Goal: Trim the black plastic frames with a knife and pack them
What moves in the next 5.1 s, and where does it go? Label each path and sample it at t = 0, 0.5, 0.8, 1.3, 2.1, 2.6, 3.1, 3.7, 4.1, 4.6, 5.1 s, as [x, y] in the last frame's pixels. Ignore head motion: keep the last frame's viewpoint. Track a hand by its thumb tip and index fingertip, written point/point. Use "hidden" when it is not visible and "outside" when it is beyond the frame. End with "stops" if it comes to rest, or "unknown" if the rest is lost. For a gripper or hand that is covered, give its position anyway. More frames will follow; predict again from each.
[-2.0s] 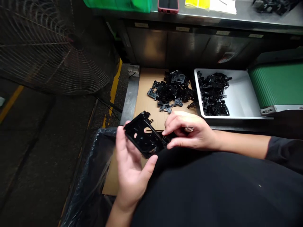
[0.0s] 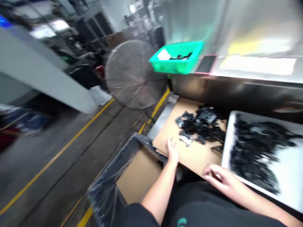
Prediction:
small metal trimming knife: [215, 176] [272, 183] [284, 171] [277, 157] [277, 166] [283, 174] [279, 194] outside outside outside outside
black plastic frame: hidden [205, 131] [213, 131] [256, 171] [240, 157] [234, 169] [249, 183] [284, 198] [302, 201] outside outside
left hand: [177, 140]/[173, 137] [210, 130]/[206, 127] [209, 126]/[208, 127] [247, 154]/[247, 158] [256, 180]/[215, 135] [246, 190]/[213, 142] [267, 213]/[230, 154] outside/[260, 162] outside/[263, 155] outside/[294, 159] outside/[296, 167]
right hand: [209, 179]/[205, 180] [256, 184]/[255, 182] [268, 168]/[265, 168] [260, 159]/[252, 153] [260, 167]/[249, 143] [299, 188]/[264, 169] [280, 208]/[274, 207] outside outside outside outside

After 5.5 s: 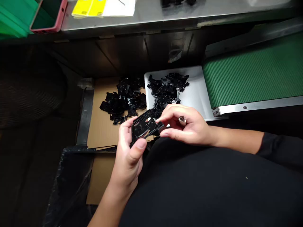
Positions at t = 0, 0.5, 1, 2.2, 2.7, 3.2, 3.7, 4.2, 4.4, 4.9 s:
small metal trimming knife: [182, 120] [178, 117] [167, 130] [90, 168] [77, 172] [63, 181] [50, 186] [29, 194] [23, 197] [12, 202]
black plastic frame: [146, 127] [147, 124] [132, 135] [39, 177] [17, 185] outside outside outside outside outside
left hand: [142, 136]/[138, 118] [140, 128]/[145, 120] [140, 155]/[119, 119] [62, 201]/outside [38, 212]/outside [33, 219]/outside [33, 223]/outside [36, 216]/outside [32, 219]/outside outside
right hand: [159, 136]/[160, 127] [156, 131]/[161, 124] [146, 149]/[144, 137] [71, 186]/[69, 172] [49, 200]/[52, 178] [31, 211]/[37, 189] [25, 216]/[23, 199] [11, 226]/[11, 208] outside/[9, 210] outside/[6, 213]

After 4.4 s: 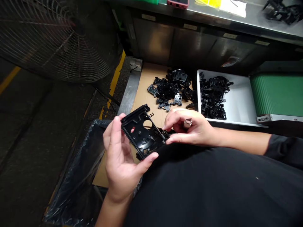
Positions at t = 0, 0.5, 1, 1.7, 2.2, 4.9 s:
small metal trimming knife: [187, 123] [158, 130] [135, 139] [126, 124] [151, 115] [166, 139]
black plastic frame: [143, 132] [120, 142] [115, 147] [98, 132] [120, 118] hidden
left hand: [158, 152]/[117, 119] [137, 159]/[95, 133] [119, 149]/[104, 142] [111, 134]/[84, 127] [133, 122]/[109, 112] unknown
right hand: [167, 147]/[165, 133] [140, 153]/[140, 140] [124, 155]/[125, 146] [114, 138]/[116, 129] [136, 126]/[138, 119] [160, 143]/[159, 144]

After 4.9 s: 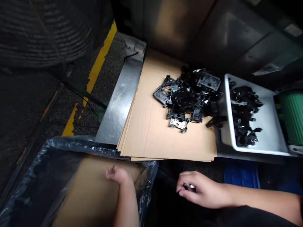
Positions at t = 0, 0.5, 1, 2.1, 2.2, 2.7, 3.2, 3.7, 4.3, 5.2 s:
small metal trimming knife: [189, 187] [236, 184] [264, 166] outside outside outside outside outside outside outside
black plastic frame: [176, 115] [172, 112] [176, 116] outside outside outside outside outside outside outside
right hand: [181, 195]/[179, 196] [229, 198]/[226, 197] [261, 173]/[255, 174] outside outside outside outside outside outside outside

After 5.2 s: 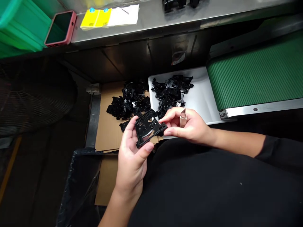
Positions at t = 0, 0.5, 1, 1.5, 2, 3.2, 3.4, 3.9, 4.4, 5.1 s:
small metal trimming knife: [183, 119] [177, 116] [173, 119] [168, 127] [137, 151] [77, 188] [73, 191] [62, 200] [50, 206] [27, 214]
black plastic frame: [150, 127] [148, 128] [145, 131] [137, 133] [95, 155] [31, 192] [25, 197] [12, 208] outside outside
left hand: [152, 139]/[137, 117] [146, 133]/[147, 119] [142, 137]/[142, 125] [138, 147]/[127, 121] [114, 179]/[65, 151] [60, 212]/outside [56, 214]/outside [53, 221]/outside unknown
right hand: [162, 135]/[162, 125] [157, 130]/[162, 124] [153, 135]/[158, 127] [146, 143]/[147, 134] [119, 170]/[109, 157] [57, 210]/[55, 192] [53, 214]/[49, 197] outside/[39, 206] outside/[26, 214] outside/[4, 226]

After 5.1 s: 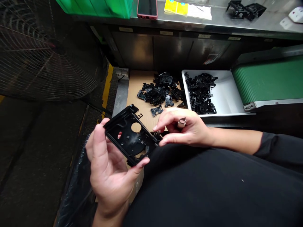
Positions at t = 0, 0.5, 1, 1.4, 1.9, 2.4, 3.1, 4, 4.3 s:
small metal trimming knife: [181, 123] [170, 128] [159, 130] [138, 155] [156, 155] [157, 147] [180, 128] [233, 94] [237, 85]
black plastic frame: [131, 136] [119, 144] [116, 144] [128, 151] [124, 149] hidden hidden hidden hidden
black plastic frame: [157, 111] [157, 111] [157, 111] [157, 111] [157, 111] [157, 111] [155, 111] [216, 95] [221, 95]
left hand: [154, 162]/[98, 130] [140, 160]/[81, 137] [131, 166]/[88, 139] [129, 153]/[129, 149] [125, 149]/[122, 150] unknown
right hand: [160, 150]/[156, 134] [148, 157]/[144, 141] [140, 155]/[136, 143] [136, 166]/[131, 160] [153, 160]/[153, 161] [152, 152]/[151, 152] [177, 135]/[175, 133] [223, 86]/[215, 93] [232, 86]/[223, 86]

